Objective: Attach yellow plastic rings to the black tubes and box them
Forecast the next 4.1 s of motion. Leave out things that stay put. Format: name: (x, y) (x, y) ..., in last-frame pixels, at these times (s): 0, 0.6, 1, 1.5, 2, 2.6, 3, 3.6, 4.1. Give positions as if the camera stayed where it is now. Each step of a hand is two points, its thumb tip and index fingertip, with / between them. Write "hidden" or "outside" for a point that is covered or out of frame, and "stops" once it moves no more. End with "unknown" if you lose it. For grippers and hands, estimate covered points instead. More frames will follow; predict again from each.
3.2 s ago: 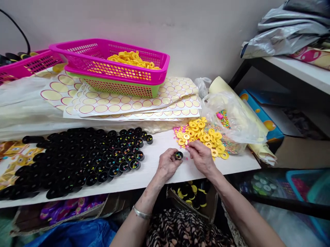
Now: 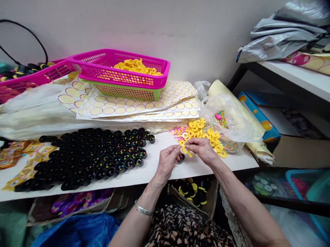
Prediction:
yellow plastic ring cap: (185, 149) (186, 180) (186, 180) (188, 180) (190, 181) (187, 156) (185, 154) (187, 154) (185, 147)
left hand: (180, 148)/(183, 150) (172, 159)/(173, 162) (168, 179)/(167, 176) (174, 187)/(174, 187) (187, 184)/(186, 182) (177, 156)/(176, 155) (180, 153)/(182, 155) (182, 152)/(183, 155) (182, 155)/(183, 158)
right hand: (186, 147)/(184, 146) (199, 162)/(197, 160) (192, 192)/(191, 194) (179, 191)/(178, 192) (188, 190)/(186, 189) (183, 162)/(182, 158) (182, 159)/(181, 158) (185, 153)/(180, 156) (185, 154)/(180, 155)

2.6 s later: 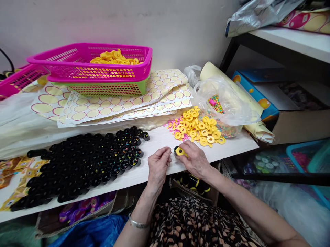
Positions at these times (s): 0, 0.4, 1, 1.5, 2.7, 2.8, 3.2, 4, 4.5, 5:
black plastic tube: (176, 150) (178, 152) (179, 154) (179, 154) (179, 153) (179, 153) (181, 151) (188, 165) (204, 184) (209, 201)
yellow plastic ring cap: (179, 151) (178, 149) (180, 147) (176, 140) (181, 146) (182, 146) (183, 140) (197, 164) (231, 204) (235, 232)
small pink plastic piece: hidden hidden (179, 149) (179, 151) hidden hidden hidden (187, 160) (207, 181) hidden
left hand: (172, 151)/(171, 149) (176, 146)/(179, 148) (178, 146)/(179, 148) (178, 148)/(180, 151) (178, 147)/(179, 152) (180, 147)/(178, 152) (183, 145)/(178, 152) (193, 167)/(193, 159) (217, 191)/(217, 181) (224, 206)/(222, 202)
right hand: (179, 156)/(178, 151) (179, 152)/(177, 152) (181, 146)/(177, 149) (181, 147)/(176, 148) (178, 153)/(176, 151) (178, 153)/(177, 151) (179, 152)/(178, 149) (196, 174)/(187, 157) (216, 200)/(205, 173) (214, 217)/(202, 192)

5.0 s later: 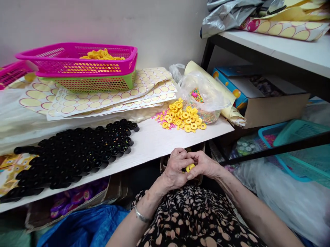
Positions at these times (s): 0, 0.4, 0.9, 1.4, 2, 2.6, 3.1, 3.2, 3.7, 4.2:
black plastic tube: (186, 169) (185, 177) (180, 164) (178, 160) hidden hidden hidden hidden hidden hidden
yellow plastic ring cap: (190, 167) (189, 174) (181, 161) hidden hidden hidden hidden hidden hidden hidden
black plastic tube: (135, 127) (135, 127) (135, 127) (135, 127) (135, 127) (148, 130) (159, 132) stops
yellow plastic ring cap: hidden hidden hidden (164, 124) (166, 136) (174, 136) (176, 134) (176, 134) (176, 133) (163, 133)
left hand: (197, 171)/(197, 170) (195, 177)/(195, 178) (160, 144)/(164, 137) (163, 127)/(164, 127) (165, 138)/(166, 142) (132, 126)/(133, 127) (159, 133)/(159, 129) (162, 135)/(161, 128) (166, 138)/(164, 131) (154, 136)/(156, 132)
right hand: (189, 179)/(181, 165) (186, 180)/(179, 168) (180, 165)/(179, 156) (183, 162)/(183, 162) (170, 137)/(167, 132) (177, 134)/(178, 136) (184, 123)/(182, 124) (183, 123)/(181, 124) (175, 136)/(176, 133) (163, 135)/(162, 133)

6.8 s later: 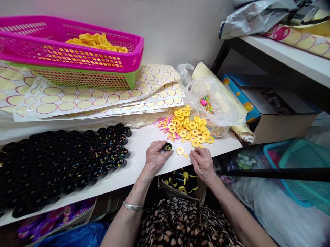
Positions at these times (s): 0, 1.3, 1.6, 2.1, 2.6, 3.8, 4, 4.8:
black plastic tube: (168, 147) (165, 150) (167, 148) (168, 149) (167, 150) (169, 149) (168, 155) (170, 157)
yellow plastic ring cap: (180, 151) (180, 151) (180, 151) (178, 147) (169, 146) (170, 146) (169, 152) (172, 152)
left hand: (171, 151)/(169, 144) (169, 153)/(170, 149) (172, 153)/(170, 147) (161, 155)/(163, 144) (167, 143)/(169, 145) (169, 141)/(169, 145) (169, 143)/(169, 147) (172, 158)/(173, 154)
right hand: (192, 156)/(189, 153) (170, 148)/(166, 152) (180, 150)/(180, 148) (175, 151)/(177, 146) (168, 151)/(169, 148) (169, 139)/(170, 145) (170, 144)/(169, 149) (170, 156)/(172, 155)

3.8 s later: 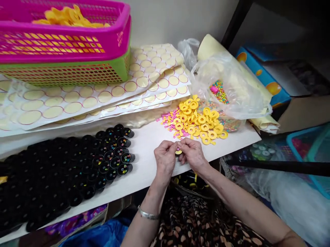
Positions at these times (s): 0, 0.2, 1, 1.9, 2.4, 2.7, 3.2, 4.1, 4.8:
black plastic tube: (178, 154) (178, 160) (181, 164) (215, 214) (206, 206) (202, 189) hidden hidden hidden
yellow plastic ring cap: (178, 151) (178, 156) (181, 155) (216, 202) (207, 198) (203, 182) hidden hidden hidden
black plastic tube: (124, 169) (124, 169) (124, 169) (124, 169) (124, 169) (124, 169) (141, 164) (170, 155) (173, 158)
yellow plastic ring cap: hidden hidden hidden hidden hidden hidden hidden (206, 144) (187, 155)
left hand: (178, 145)/(177, 149) (178, 148)/(178, 151) (182, 166)/(183, 160) (229, 219)/(227, 208) (222, 215)/(220, 206) (186, 202)/(188, 191) (133, 175)/(125, 171) (176, 158)/(171, 151) (168, 165)/(169, 150)
right hand: (177, 144)/(179, 150) (179, 149)/(178, 153) (180, 165)/(182, 161) (227, 237)/(207, 202) (216, 227)/(201, 197) (201, 190)/(198, 179) (203, 176)/(202, 174) (211, 144)/(207, 142) (187, 158)/(186, 153)

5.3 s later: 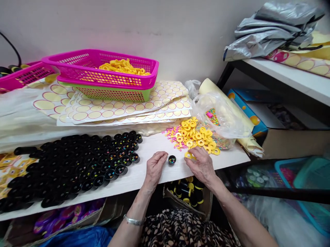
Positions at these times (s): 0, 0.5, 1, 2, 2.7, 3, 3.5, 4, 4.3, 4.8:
black plastic tube: (172, 160) (172, 160) (174, 162) (174, 162) (174, 161) (174, 161) (174, 162) (173, 165) (175, 165) (176, 167)
yellow plastic ring cap: (188, 155) hidden hidden hidden hidden (190, 158) (188, 155) (174, 162) stops
left hand: (168, 156)/(169, 155) (170, 158)/(172, 158) (170, 157)/(172, 159) (179, 167)/(177, 159) (175, 164)/(176, 165) (178, 166)/(177, 160) (179, 168)/(176, 161) (167, 160)/(171, 158) (175, 159)/(178, 160) (177, 158)/(176, 159)
right hand: (187, 158)/(187, 155) (178, 148)/(177, 150) (186, 160)/(182, 162) (182, 158)/(181, 160) (172, 164)/(170, 165) (189, 156)/(187, 154) (189, 159)/(190, 156) (175, 166)/(176, 162) (176, 165)/(175, 162) (178, 156)/(176, 160)

